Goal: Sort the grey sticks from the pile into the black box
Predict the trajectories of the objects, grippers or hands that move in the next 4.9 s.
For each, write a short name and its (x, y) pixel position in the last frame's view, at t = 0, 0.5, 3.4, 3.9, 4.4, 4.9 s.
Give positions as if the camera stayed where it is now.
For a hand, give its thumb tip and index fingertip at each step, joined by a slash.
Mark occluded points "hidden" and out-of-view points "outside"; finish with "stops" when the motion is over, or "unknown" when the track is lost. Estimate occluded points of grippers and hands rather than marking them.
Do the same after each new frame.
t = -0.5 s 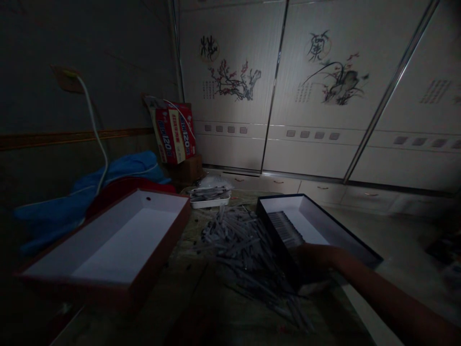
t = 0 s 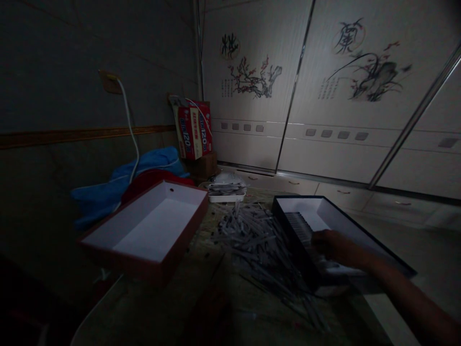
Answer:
left hand: (230, 302)/(233, 288) (212, 285)/(213, 280) (225, 282)/(224, 279) (223, 282)/(220, 276) (220, 283)/(217, 277) (214, 282)/(217, 272)
right hand: (318, 251)/(317, 257) (266, 288)/(253, 286) (262, 292)/(259, 290) unknown

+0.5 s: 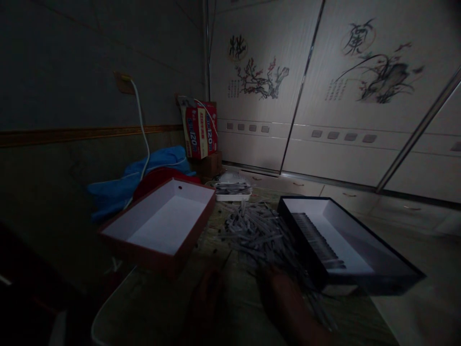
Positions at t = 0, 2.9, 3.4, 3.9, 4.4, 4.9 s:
grey pen-like stick: hidden hidden hidden hidden (244, 277) (240, 285)
left hand: (221, 278)/(221, 274) (233, 277)/(232, 273) (231, 276)/(228, 270) (229, 277)/(226, 271) (223, 276)/(225, 267) unknown

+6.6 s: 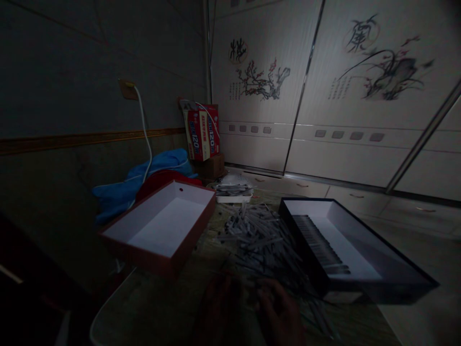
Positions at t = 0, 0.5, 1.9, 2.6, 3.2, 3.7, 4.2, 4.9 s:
grey pen-like stick: (247, 284) (249, 286) (246, 286) (245, 288) (244, 287) (228, 277) (228, 277) (242, 297)
left hand: (233, 290)/(226, 276) (232, 281)/(230, 277) unknown
right hand: (259, 290)/(258, 286) (259, 289)/(255, 289) (261, 301)/(253, 295) (260, 298)/(254, 294) (259, 301)/(252, 294) (268, 268)/(263, 268) (258, 252)/(252, 252) (271, 302)/(270, 304)

